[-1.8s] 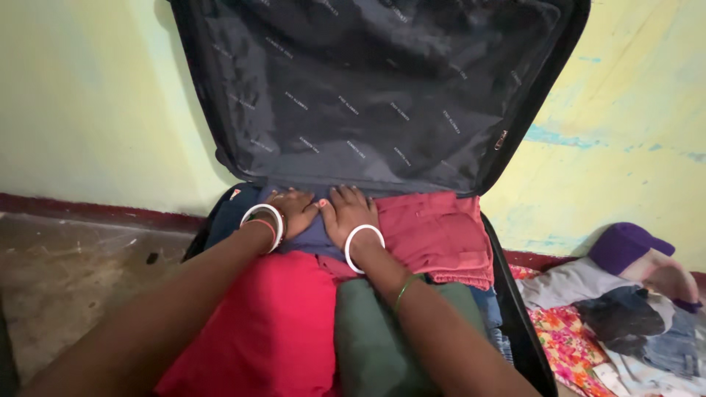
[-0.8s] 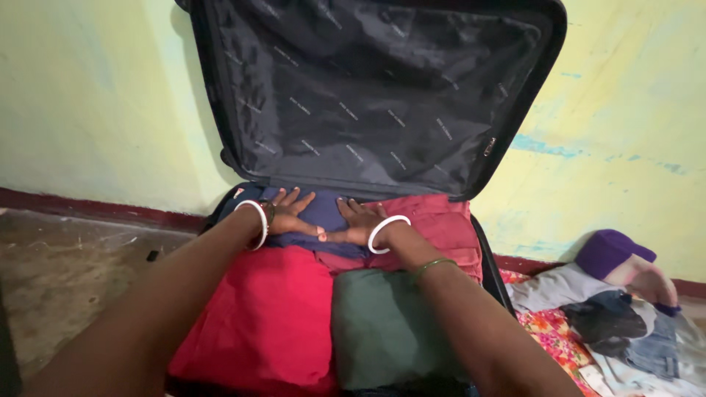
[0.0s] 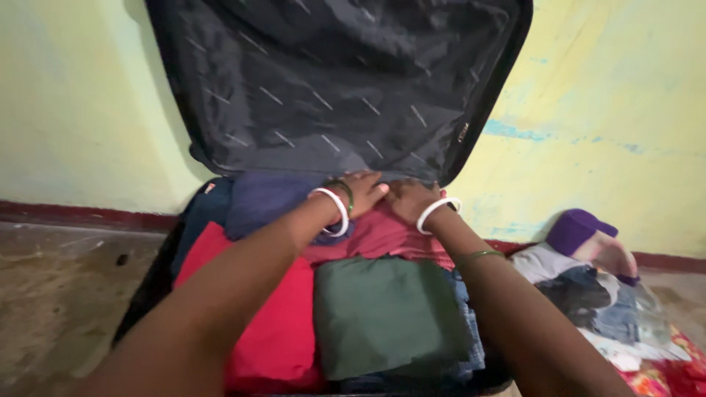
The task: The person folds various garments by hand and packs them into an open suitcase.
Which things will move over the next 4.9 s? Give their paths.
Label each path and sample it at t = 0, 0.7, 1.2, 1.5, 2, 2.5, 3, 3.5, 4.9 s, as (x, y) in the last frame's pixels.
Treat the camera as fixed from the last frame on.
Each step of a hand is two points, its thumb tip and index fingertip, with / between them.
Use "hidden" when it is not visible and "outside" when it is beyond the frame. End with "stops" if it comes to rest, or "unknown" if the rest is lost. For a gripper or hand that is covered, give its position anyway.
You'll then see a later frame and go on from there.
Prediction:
olive shirt with dark stripes: hidden hidden hidden hidden hidden (435, 266) (435, 266) (432, 258) (467, 262)
left hand: (386, 187)/(379, 171) (395, 200)/(386, 190) (463, 178)/(451, 181) (532, 187)/(518, 195) (561, 228)/(543, 249) (496, 244)/(482, 252) (449, 269)/(433, 274) (424, 276)/(416, 274) (468, 278)/(463, 267)
right hand: (388, 193)/(390, 187) (395, 206)/(397, 191) (462, 184)/(459, 178) (534, 192)/(524, 188) (554, 239)/(541, 239) (503, 249)/(495, 250) (462, 260)/(455, 259) (447, 271)/(452, 263) (524, 241)/(520, 242)

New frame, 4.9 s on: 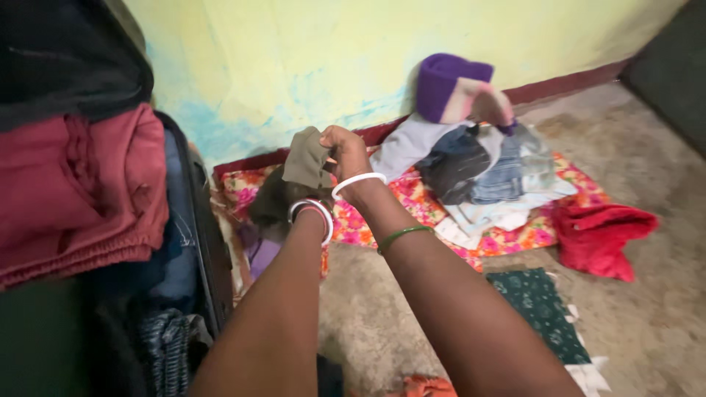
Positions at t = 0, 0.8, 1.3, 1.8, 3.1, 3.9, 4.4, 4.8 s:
olive shirt with dark stripes: (293, 180) (353, 176) (320, 195) (336, 185) (336, 155) (331, 194) (355, 189) (337, 219)
left hand: (324, 191)/(319, 179) (328, 65)/(333, 67) (276, 23)/(302, 56) (262, 34)/(293, 52) (228, 0)/(256, 12) (286, 145)/(301, 127) (256, 129)/(263, 114) (154, 22)/(184, 29)
right hand: (327, 137)/(325, 139) (352, 178)/(338, 142) (371, 156)/(385, 155) (400, 114)/(423, 119) (377, 118)/(387, 103) (437, 108)/(423, 108) (473, 100)/(465, 81) (508, 96)/(499, 85)

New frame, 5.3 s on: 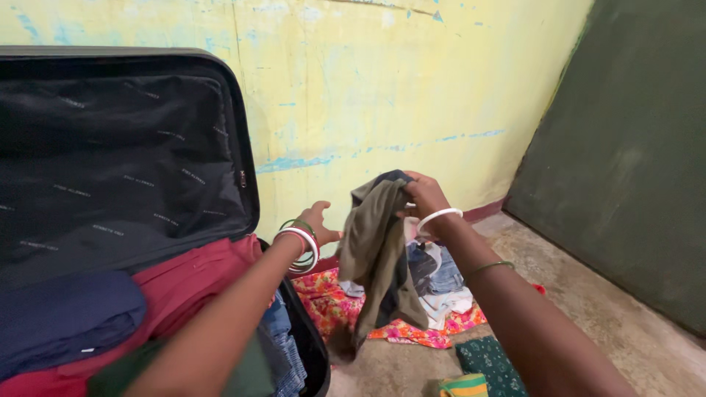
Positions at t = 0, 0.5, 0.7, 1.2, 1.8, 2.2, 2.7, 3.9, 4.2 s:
olive shirt with dark stripes: (377, 254) (370, 261) (365, 268) (354, 288) (368, 272) (367, 261) (380, 253) (227, 262) (223, 300)
left hand: (340, 237)/(326, 204) (355, 221)/(349, 226) (364, 218)/(364, 225) (377, 224)/(380, 222) (350, 248)/(347, 238) (340, 257)/(333, 247) (328, 239)/(314, 246) (104, 163)/(134, 162) (76, 220)/(121, 216)
right hand: (405, 187)/(391, 178) (414, 181)/(402, 174) (430, 201)/(423, 180) (387, 223)/(370, 208) (394, 202)/(391, 200) (406, 188)/(400, 185) (437, 164)/(430, 160) (256, 196)/(239, 229) (249, 225)/(246, 228)

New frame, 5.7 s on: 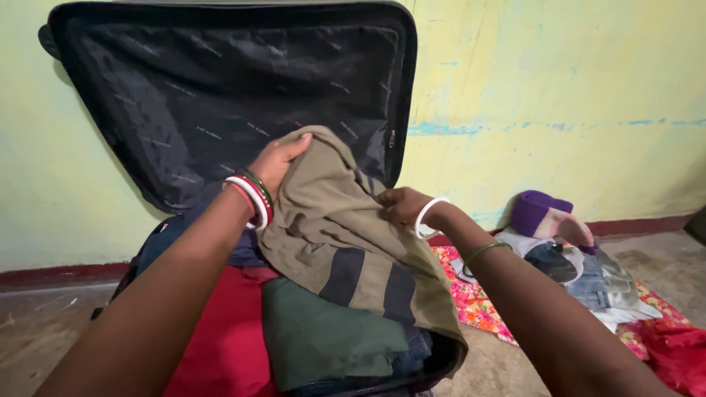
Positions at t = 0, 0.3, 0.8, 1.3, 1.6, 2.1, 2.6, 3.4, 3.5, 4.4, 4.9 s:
olive shirt with dark stripes: (351, 237) (350, 235) (355, 249) (360, 251) (358, 241) (356, 234) (347, 229) (361, 225) (360, 226) (356, 232) (362, 229)
left hand: (306, 135)/(320, 140) (314, 136)/(333, 143) (280, 162)/(261, 140) (330, 278)/(331, 258) (333, 243)/(330, 232) (333, 222)/(325, 223) (315, 197)/(316, 204) (357, 238)/(354, 203) (354, 228)/(356, 202) (369, 198)/(371, 189) (384, 219)/(396, 197)
right hand: (376, 212)/(375, 202) (400, 210)/(396, 208) (378, 193)/(375, 182) (370, 273)/(371, 264) (373, 232)/(374, 227) (397, 207)/(387, 196) (390, 217)/(385, 220) (379, 261)/(384, 254) (381, 263)/(387, 258) (426, 253)/(427, 246) (419, 235)/(409, 233)

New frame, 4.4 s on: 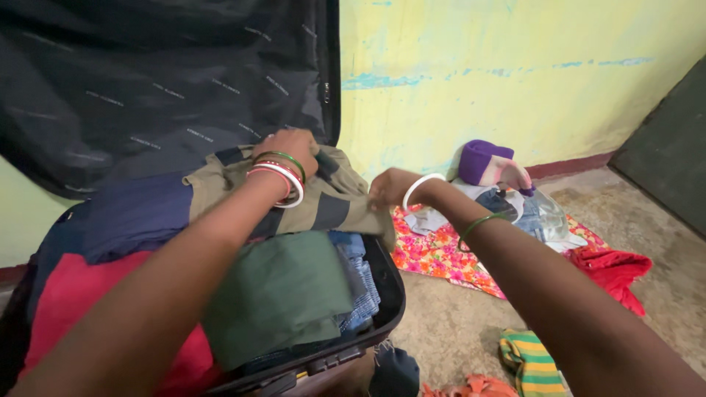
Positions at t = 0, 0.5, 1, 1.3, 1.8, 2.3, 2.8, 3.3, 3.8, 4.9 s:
olive shirt with dark stripes: (298, 196) (305, 192) (300, 192) (298, 193) (300, 195) (297, 192) (283, 193) (285, 192) (294, 197) (345, 178)
left hand: (307, 158)/(308, 148) (325, 180)/(337, 155) (294, 175)/(287, 153) (291, 163)/(278, 156) (313, 167)/(295, 159) (296, 155)/(299, 149) (285, 163)/(266, 141) (302, 151)/(298, 156) (325, 163)/(329, 164) (365, 128)/(367, 126)
right hand: (374, 210)/(375, 203) (366, 193)/(357, 192) (349, 210)/(344, 195) (348, 211)/(344, 194) (341, 205)/(342, 169) (344, 190)/(340, 188) (333, 198)/(333, 184) (332, 199)/(329, 183) (334, 173)/(328, 126) (373, 149)/(360, 125)

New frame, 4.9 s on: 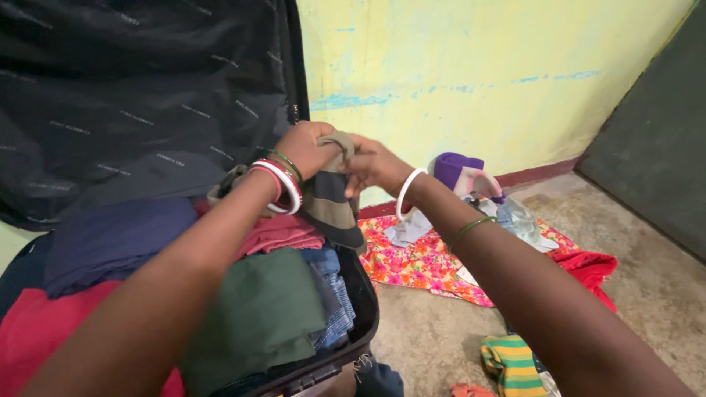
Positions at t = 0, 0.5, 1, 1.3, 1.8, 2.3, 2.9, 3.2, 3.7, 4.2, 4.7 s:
olive shirt with dark stripes: (320, 196) (366, 185) (391, 179) (403, 191) (409, 234) (411, 211) (406, 232) (385, 215) (393, 250) (389, 242) (387, 242)
left hand: (337, 147)/(339, 146) (330, 166)/(332, 149) (354, 115)/(357, 114) (397, 115)/(413, 105) (412, 146)/(419, 140) (398, 137)/(402, 180) (368, 142)/(360, 161) (365, 141)/(360, 159) (391, 172)/(388, 183) (407, 186)/(397, 185) (390, 167)/(384, 167)
right hand: (345, 167)/(332, 144) (422, 123)/(412, 114) (452, 137)/(442, 121) (434, 157)/(421, 144) (415, 163)/(409, 165) (426, 162)/(418, 164) (432, 172)/(423, 162) (438, 185)/(435, 183) (406, 183)/(398, 186) (405, 178)/(390, 166) (402, 176)/(396, 173)

